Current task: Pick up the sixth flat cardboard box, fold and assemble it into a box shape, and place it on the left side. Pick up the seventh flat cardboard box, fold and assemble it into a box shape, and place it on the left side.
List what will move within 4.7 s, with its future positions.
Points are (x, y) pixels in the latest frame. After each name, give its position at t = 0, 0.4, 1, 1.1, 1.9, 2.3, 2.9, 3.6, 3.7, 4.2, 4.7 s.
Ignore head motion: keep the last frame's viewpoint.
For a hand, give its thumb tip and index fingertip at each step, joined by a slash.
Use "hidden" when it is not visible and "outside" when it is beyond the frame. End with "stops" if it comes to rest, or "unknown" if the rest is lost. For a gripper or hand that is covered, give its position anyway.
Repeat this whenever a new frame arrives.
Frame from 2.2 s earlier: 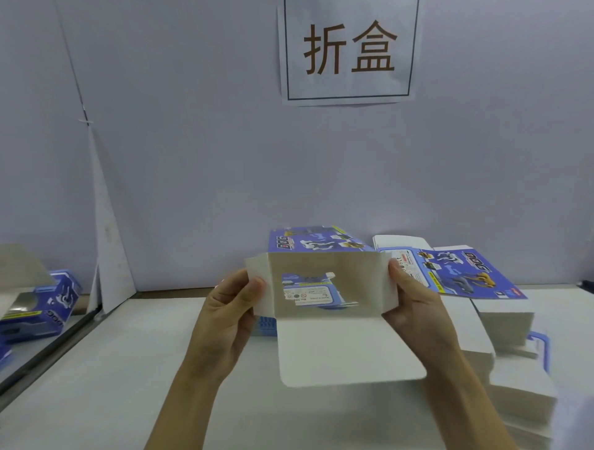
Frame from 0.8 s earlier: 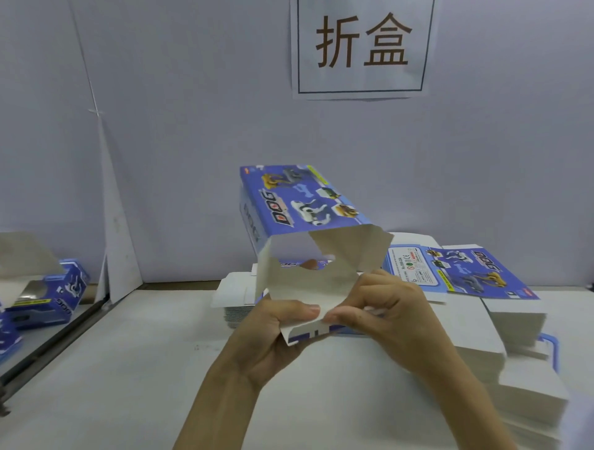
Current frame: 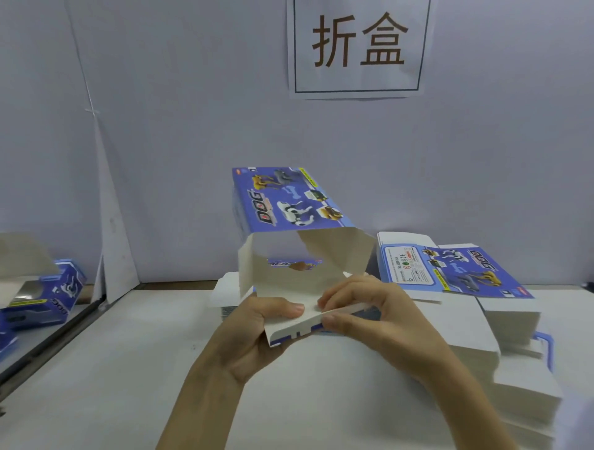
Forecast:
blue DOG toy box: (295, 237) (272, 234) (235, 295) (228, 293) outside outside stops
blue DOG toy box: (230, 288) (230, 288) (230, 288) (230, 288) (230, 288) (266, 295) (229, 225) (235, 223) (248, 226) (276, 278) (293, 280)
left hand: (306, 318)/(321, 280) (296, 306)/(306, 270) (198, 352)/(176, 283) (200, 343)/(182, 281) (74, 199)/(93, 202) (272, 321)/(276, 293) (217, 254)/(221, 249) (290, 248)/(295, 252) (265, 254)/(273, 252) (267, 292)/(264, 281) (279, 297)/(276, 281)
right hand: (318, 321)/(318, 321) (310, 304)/(304, 304) (363, 279)/(344, 281) (363, 278)/(345, 278) (300, 316)/(302, 282) (319, 317)/(303, 308) (335, 283)/(346, 250) (278, 320)/(267, 281) (293, 306)/(283, 267) (311, 251)/(305, 204) (289, 216)/(316, 238)

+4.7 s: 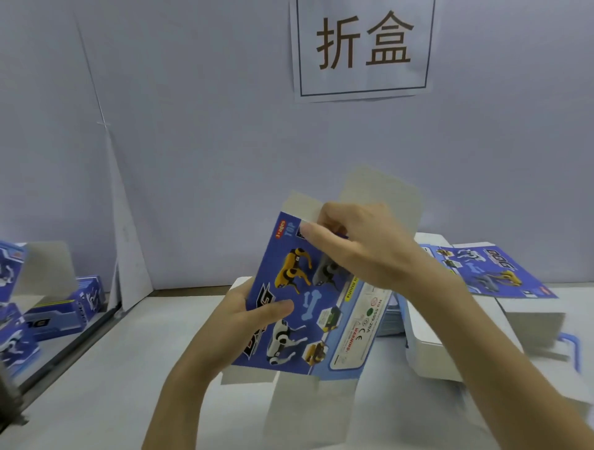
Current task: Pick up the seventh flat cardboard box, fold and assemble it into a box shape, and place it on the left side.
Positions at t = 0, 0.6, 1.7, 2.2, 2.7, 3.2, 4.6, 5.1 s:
blue DOG toy box: (316, 297) (318, 327) (308, 296) (324, 297) (310, 289) (329, 284) (340, 292) (333, 316)
left hand: (292, 303)/(288, 287) (310, 348)/(313, 292) (298, 317)/(291, 279) (302, 286)/(321, 279) (301, 318)/(290, 309) (320, 301)/(291, 254) (326, 315)/(301, 256) (305, 315)/(297, 267)
right hand: (301, 221)/(327, 243) (298, 256)/(336, 284) (352, 259)/(376, 224) (352, 284)/(334, 284) (340, 294)/(355, 261) (354, 282)/(344, 289) (353, 307)/(351, 276) (363, 300)/(393, 216)

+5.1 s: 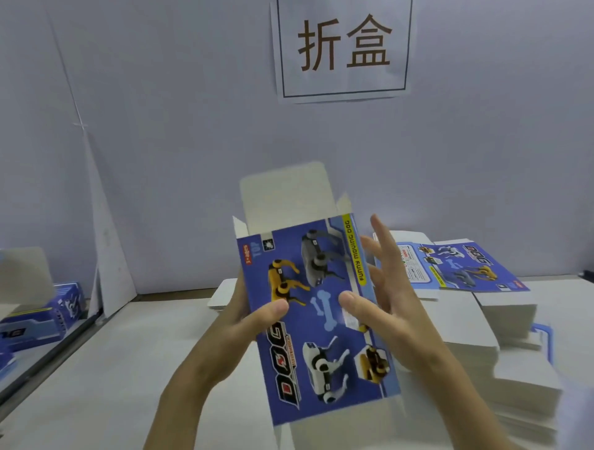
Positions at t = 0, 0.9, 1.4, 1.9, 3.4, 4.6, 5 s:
blue DOG toy box: (316, 315) (315, 341) (313, 339) (315, 340) (307, 293) (279, 298) (269, 304)
left hand: (285, 316)/(279, 268) (295, 312)/(272, 258) (284, 309)/(270, 254) (288, 313)/(274, 253) (361, 321)/(290, 263) (342, 341)/(313, 286) (333, 343)/(305, 284)
right hand: (342, 299)/(371, 216) (334, 320)/(349, 255) (336, 320)/(345, 251) (335, 317)/(345, 239) (318, 322)/(325, 259) (371, 197)/(353, 224) (357, 207)/(339, 236)

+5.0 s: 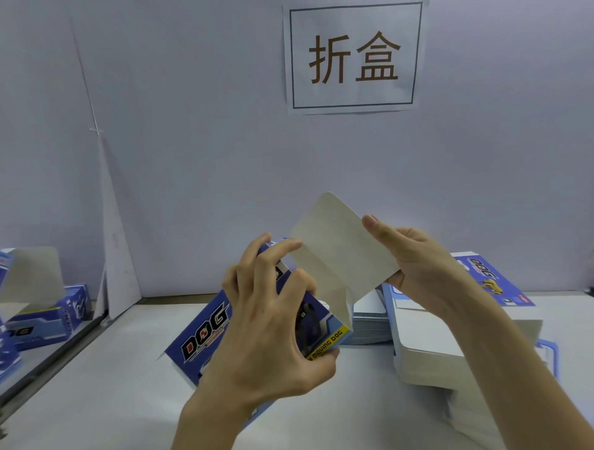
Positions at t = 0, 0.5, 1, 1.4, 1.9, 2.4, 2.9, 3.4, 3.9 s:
blue DOG toy box: (278, 311) (276, 313) (288, 314) (290, 306) (287, 314) (292, 314) (283, 319) (289, 317) (347, 339)
left hand: (339, 351)/(313, 292) (345, 352)/(319, 294) (358, 362)/(334, 299) (348, 345)/(319, 293) (345, 352)/(319, 296) (349, 354)/(319, 297) (348, 346)/(312, 288) (349, 348)/(325, 279) (325, 297)/(294, 227)
right hand: (366, 218)/(348, 246) (351, 227)/(333, 246) (364, 227)/(350, 252) (378, 225)/(356, 234) (347, 291)/(334, 275) (338, 300)/(336, 271) (346, 283)/(328, 256) (337, 299)/(322, 267) (400, 264)/(400, 272)

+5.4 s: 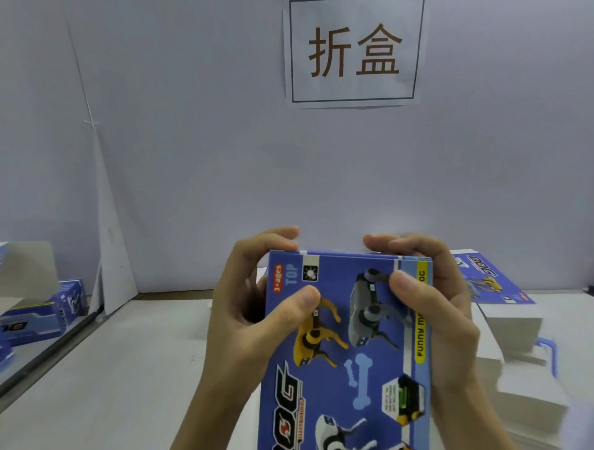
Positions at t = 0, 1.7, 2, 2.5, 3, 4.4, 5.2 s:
blue DOG toy box: (345, 353) (326, 254) (328, 260) (323, 263) (303, 243) hidden (315, 254)
left hand: (314, 293)/(298, 254) (252, 273)/(271, 270) (261, 267)/(285, 270) (261, 263)/(264, 240) (276, 263)/(277, 255) unknown
right hand: (393, 287)/(393, 258) (345, 276)/(342, 265) (369, 271)/(347, 258) (361, 269)/(351, 252) (346, 275)/(354, 233) unknown

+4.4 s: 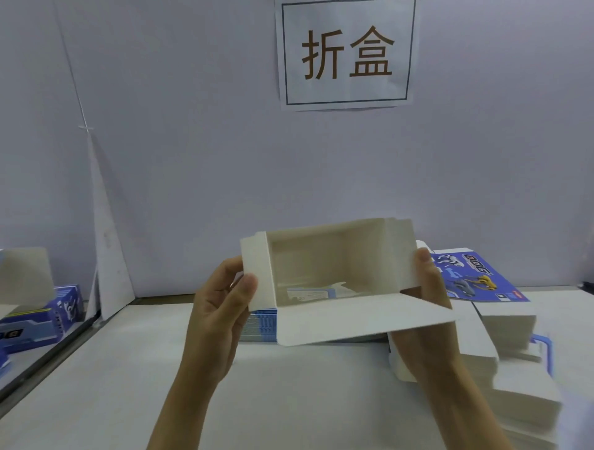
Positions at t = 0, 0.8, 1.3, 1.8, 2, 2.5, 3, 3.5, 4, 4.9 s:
blue DOG toy box: hidden (310, 256) (275, 247) (275, 230) (278, 243) (272, 249) (268, 294) (172, 264) (42, 232) (149, 291)
flat blue DOG toy box: hidden hidden hidden hidden hidden hidden hidden (295, 289) (295, 289) (293, 301)

